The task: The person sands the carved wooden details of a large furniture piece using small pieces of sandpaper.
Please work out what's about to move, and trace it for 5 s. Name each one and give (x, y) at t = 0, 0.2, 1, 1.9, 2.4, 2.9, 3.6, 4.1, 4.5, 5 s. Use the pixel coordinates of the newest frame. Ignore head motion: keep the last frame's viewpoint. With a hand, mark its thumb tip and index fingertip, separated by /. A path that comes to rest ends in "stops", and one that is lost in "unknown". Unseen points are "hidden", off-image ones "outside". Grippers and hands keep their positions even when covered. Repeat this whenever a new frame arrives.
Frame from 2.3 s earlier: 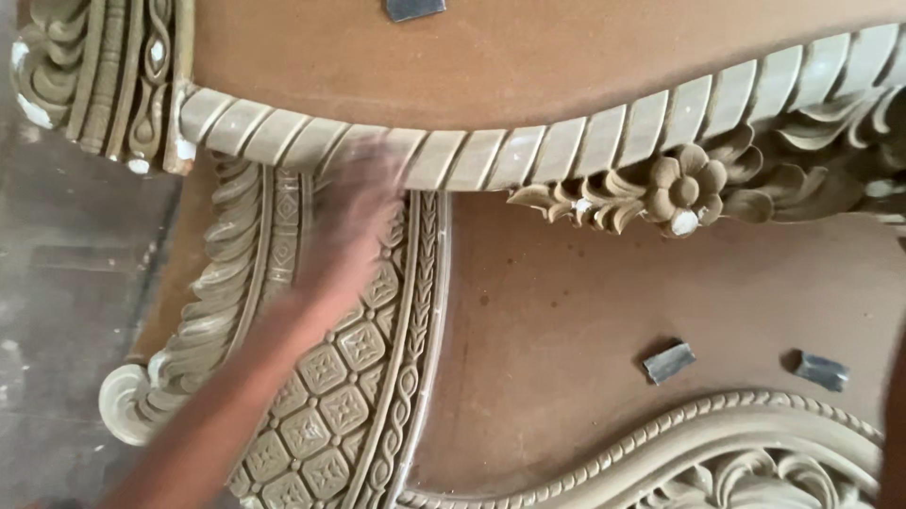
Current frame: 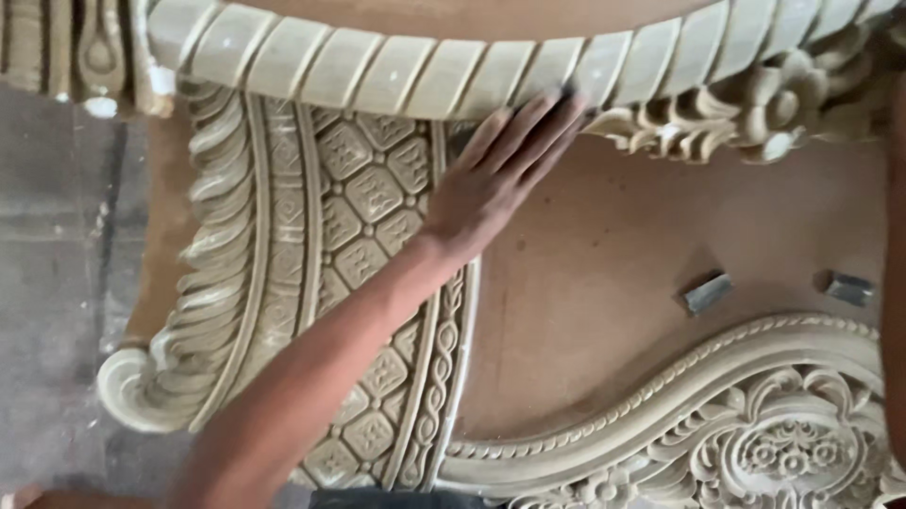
small dark gray sandpaper piece: (488, 130) (424, 179) (331, 135) (405, 117) (446, 106) hidden hidden (535, 141) (416, 185) (263, 241)
left hand: (484, 155)/(558, 122) (402, 225)/(456, 187) (345, 140)/(325, 122) (327, 117)/(347, 29) (417, 136)/(503, 103) (422, 136)/(462, 49) (401, 134)/(421, 53) (574, 133)/(624, 66) (266, 114)/(226, 52) (286, 278)/(279, 221)

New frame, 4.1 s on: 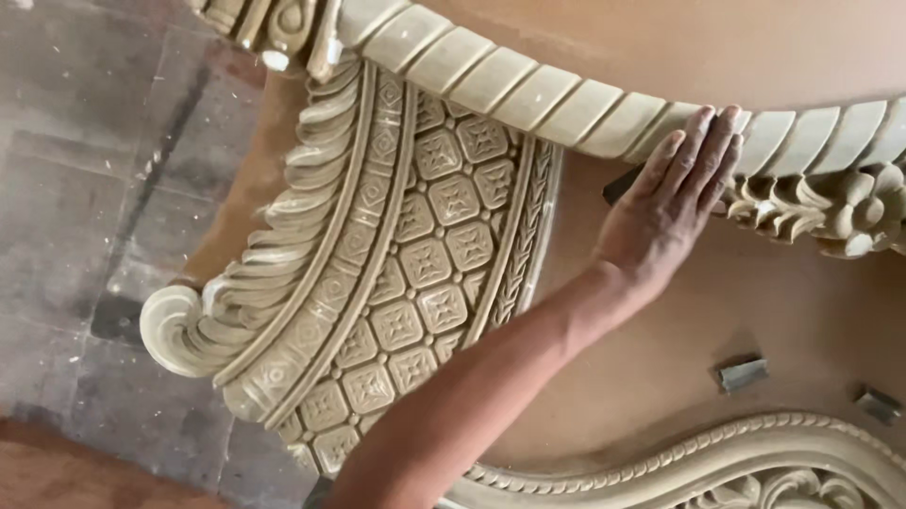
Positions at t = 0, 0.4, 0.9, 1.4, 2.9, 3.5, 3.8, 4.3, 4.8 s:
small dark gray sandpaper piece: (627, 185) (512, 198) (361, 215) hidden hidden (266, 73) (290, 118) (245, 152) (272, 201)
left hand: (667, 186)/(730, 138) (397, 103)/(396, 41) (373, 254)/(379, 200) (286, 114)/(265, 50) (331, 96)/(307, 41) (267, 136)/(277, 88) (294, 162)/(296, 129) (217, 199)/(250, 170) (252, 241)/(269, 204)
right hand: (794, 150)/(822, 133) (833, 148)/(866, 130) (488, 264)/(506, 228) (359, 119)/(375, 81) (345, 114)/(366, 79) (355, 119)/(372, 87) (363, 127)/(376, 91) (353, 117)/(376, 89) (370, 124)/(389, 95)

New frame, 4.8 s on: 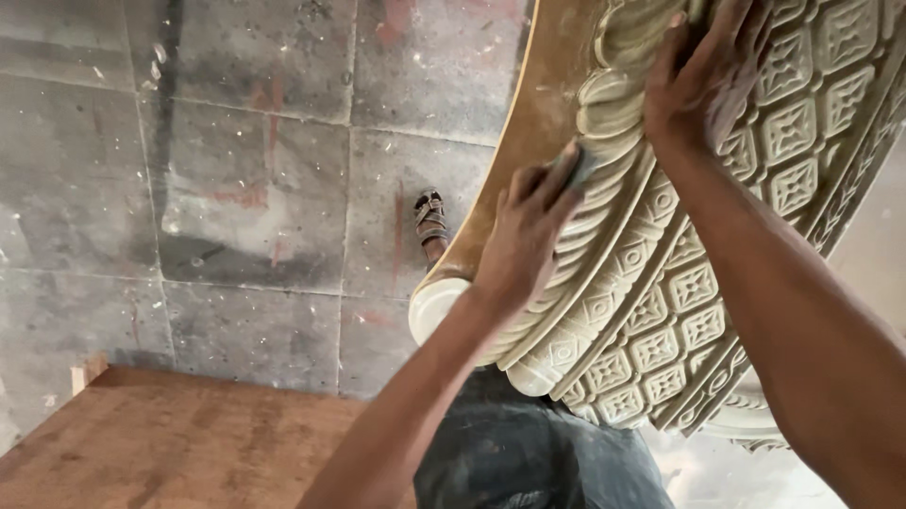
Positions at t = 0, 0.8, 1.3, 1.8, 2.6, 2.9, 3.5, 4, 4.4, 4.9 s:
small dark gray sandpaper piece: (578, 167) (509, 248) (547, 204) (531, 166) (470, 283) (502, 231) (477, 281) (471, 275) (456, 273) (468, 279)
left hand: (542, 220)/(586, 174) (482, 291)/(510, 252) (504, 238)/(542, 218) (484, 224)/(534, 203) (399, 281)/(469, 294) (463, 285)/(510, 247) (415, 285)/(466, 287) (407, 284)/(459, 296) (405, 309)/(458, 290) (430, 299)/(453, 293)
right hand: (685, 23)/outside (676, 27)/outside (681, 24)/(714, 2) (677, 40)/(709, 16) (675, 41)/(716, 21) (668, 42)/(709, 32) (671, 38)/(715, 21) (672, 56)/(707, 42) (679, 35)/(744, 3) (684, 23)/(714, 3)

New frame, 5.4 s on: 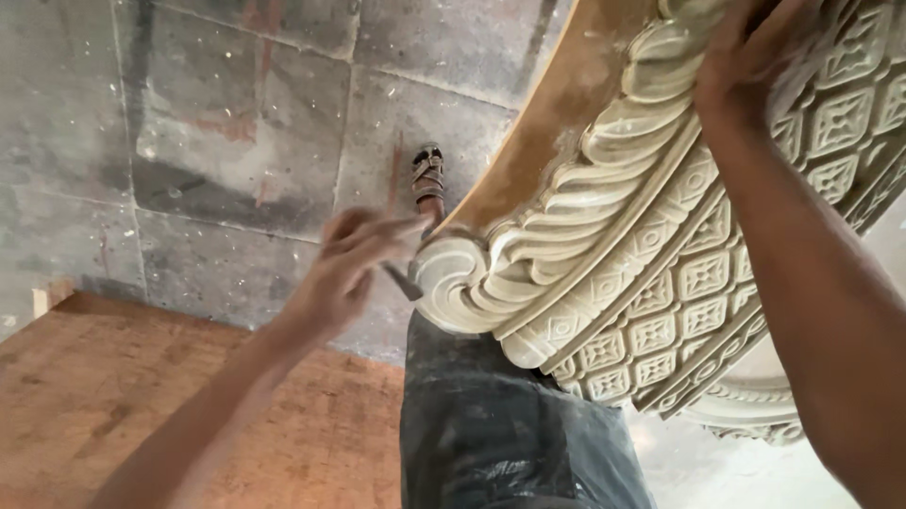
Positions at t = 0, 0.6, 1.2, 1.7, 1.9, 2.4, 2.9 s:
small dark gray sandpaper piece: (403, 280) (423, 258) (457, 209) (497, 48) outside outside hidden
left hand: (381, 261)/(416, 244) (381, 300)/(440, 264) (459, 275)/(487, 218) unknown

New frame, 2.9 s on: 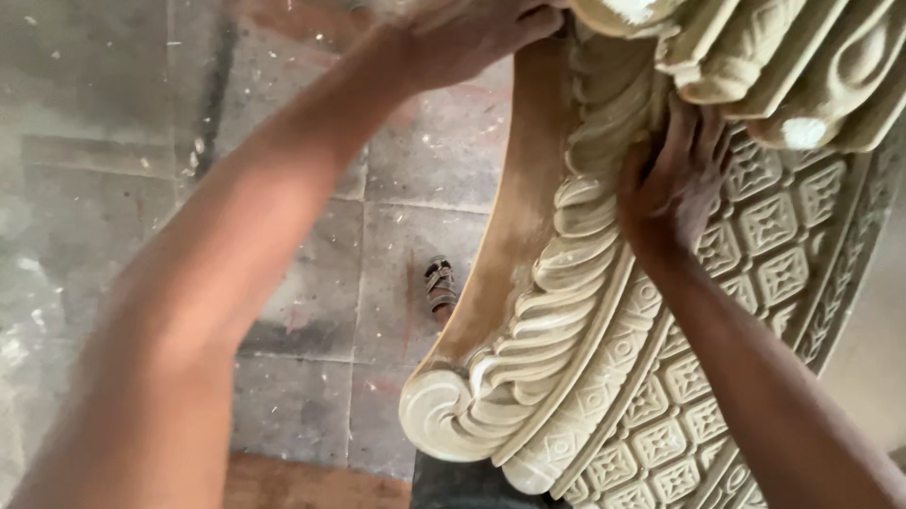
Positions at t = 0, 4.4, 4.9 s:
small dark gray sandpaper piece: hidden (474, 166) (444, 277)
left hand: (512, 35)/(547, 20) (494, 195)/(549, 178) (445, 312)/(511, 299)

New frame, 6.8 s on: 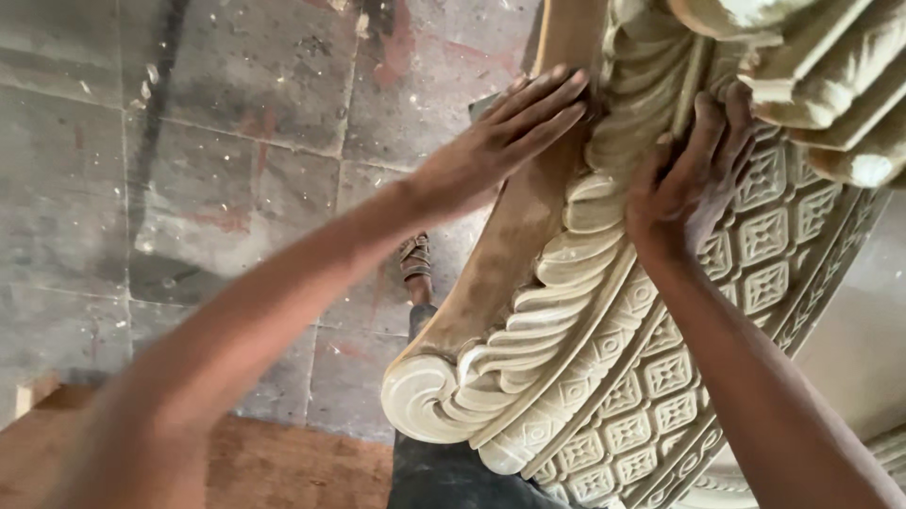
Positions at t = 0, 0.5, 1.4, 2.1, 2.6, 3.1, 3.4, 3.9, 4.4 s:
small dark gray sandpaper piece: (490, 107) (401, 331) hidden hidden (409, 343) (392, 362) (446, 286) (374, 318) (411, 486)
left hand: (512, 146)/(595, 117) (382, 365)/(412, 299) (556, 128)/(548, 30) (528, 225)/(525, 153) (406, 424)/(415, 341) (395, 430)/(398, 359) (439, 374)/(434, 303) (354, 396)/(352, 332) outside/(406, 455)
right hand: (667, 136)/(701, 99) (665, 139)/(694, 103) (671, 136)/(700, 103) (676, 135)/(700, 101) (670, 140)/(693, 106) (674, 141)/(688, 106) (656, 142)/(676, 106) (641, 152)/(670, 109) (636, 165)/(679, 118)

